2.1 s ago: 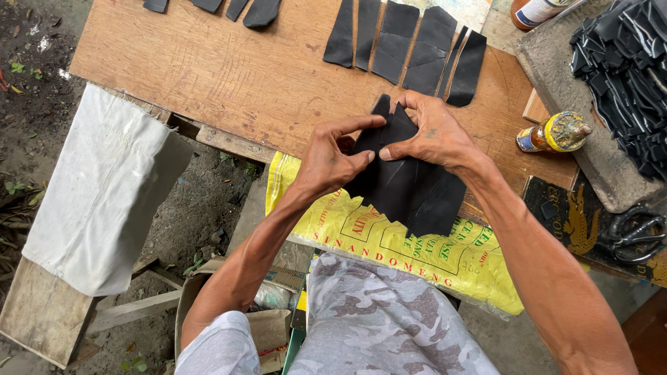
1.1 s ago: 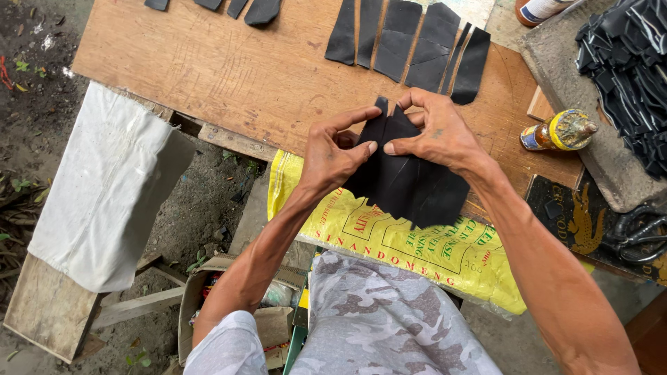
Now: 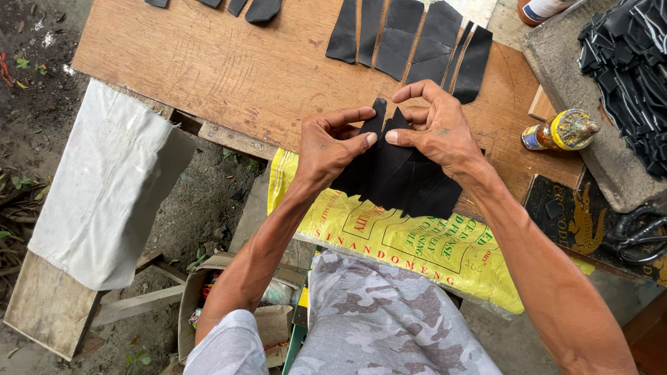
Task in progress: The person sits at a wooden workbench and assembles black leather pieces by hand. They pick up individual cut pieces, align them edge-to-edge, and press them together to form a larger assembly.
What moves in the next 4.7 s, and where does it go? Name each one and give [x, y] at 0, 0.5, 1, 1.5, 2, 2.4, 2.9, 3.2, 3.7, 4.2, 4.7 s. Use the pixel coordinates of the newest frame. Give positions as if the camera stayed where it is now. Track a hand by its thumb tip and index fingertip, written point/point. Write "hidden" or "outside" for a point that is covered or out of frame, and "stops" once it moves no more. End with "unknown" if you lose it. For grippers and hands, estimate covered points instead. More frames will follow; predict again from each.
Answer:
left hand: [373, 139]/[372, 113] [373, 139]/[373, 114] [378, 135]/[362, 114] [372, 127]/[366, 109] [371, 128]/[371, 110] [369, 129]/[366, 111] [373, 128]/[370, 108] [377, 134]/[367, 108] [371, 123]/[371, 101] [375, 126]/[371, 103] [376, 129]/[372, 108]
right hand: [388, 136]/[396, 99] [388, 136]/[398, 103] [388, 130]/[401, 98] [389, 128]/[404, 96] [385, 129]/[400, 100] [387, 138]/[398, 101] [389, 136]/[405, 103] [389, 135]/[409, 101] [389, 128]/[412, 98] stops

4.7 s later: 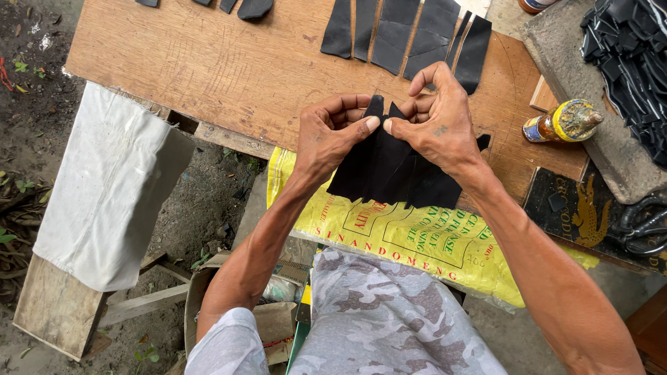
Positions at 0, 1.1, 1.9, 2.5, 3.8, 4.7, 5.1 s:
black leather patchwork panel: [400, 164] [403, 146] [406, 134] [409, 134] [400, 147] [403, 142] [411, 148]
left hand: [375, 122]/[371, 99] [338, 126]/[331, 102] [321, 127]/[318, 114] [358, 103]/[351, 109] [355, 116]/[349, 118] [358, 111]/[352, 109] [355, 124]/[348, 127]
right hand: [390, 121]/[414, 90] [377, 140]/[375, 122] [377, 134]/[373, 107] [380, 137]/[370, 104] [374, 151]/[371, 112] [374, 141]/[372, 114] [372, 144]/[370, 122]

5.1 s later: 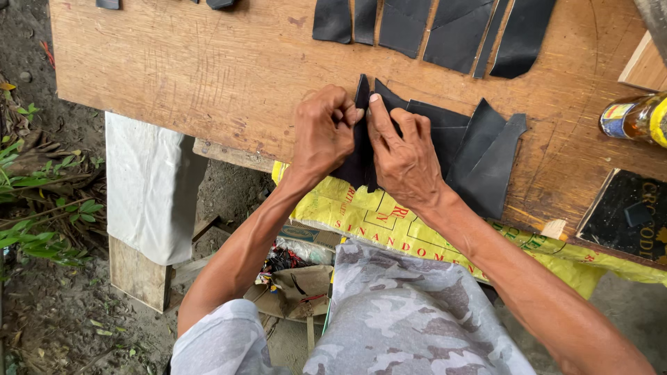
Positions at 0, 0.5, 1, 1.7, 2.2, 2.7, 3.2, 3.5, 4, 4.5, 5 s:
black leather patchwork panel: [428, 146] [440, 147] [441, 150] [437, 167] [437, 167] [446, 147] [447, 143] [441, 134] [438, 138] [451, 135] [452, 128]
left hand: [355, 108]/[345, 118] [352, 169]/[352, 135] [355, 170]/[353, 138] [285, 171]/[291, 168] [351, 156]/[342, 135] [359, 156]/[350, 133] [355, 153]/[346, 132] [351, 152]/[342, 132] [350, 152]/[340, 131] [298, 119]/[319, 136] [382, 55]/[376, 18]
right hand: [378, 137]/[373, 110] [377, 160]/[382, 127] [378, 177]/[381, 136] [447, 267]/[445, 258] [415, 245]/[419, 238] [416, 196]/[419, 173] [390, 164]/[395, 147] [379, 158]/[388, 135] [458, 172]/[461, 157] [559, 199]/[569, 189] [375, 153]/[386, 117]

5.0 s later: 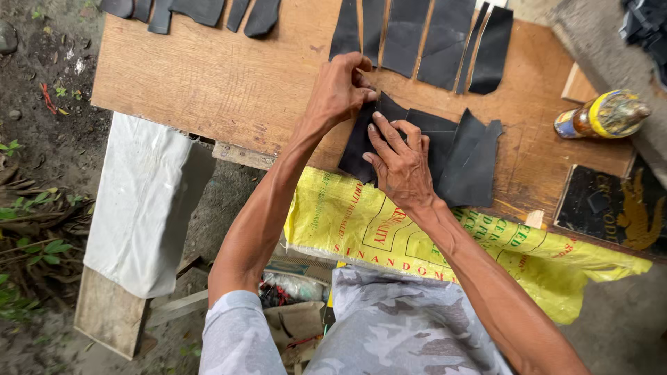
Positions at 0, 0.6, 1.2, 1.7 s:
left hand: [368, 93]/[365, 69] [360, 89]/[350, 86] [341, 71]/[332, 45] [321, 88]/[312, 73]
right hand: [363, 158]/[371, 129] [360, 156]/[361, 128] [386, 149]/[398, 103] [513, 201]/[526, 185]

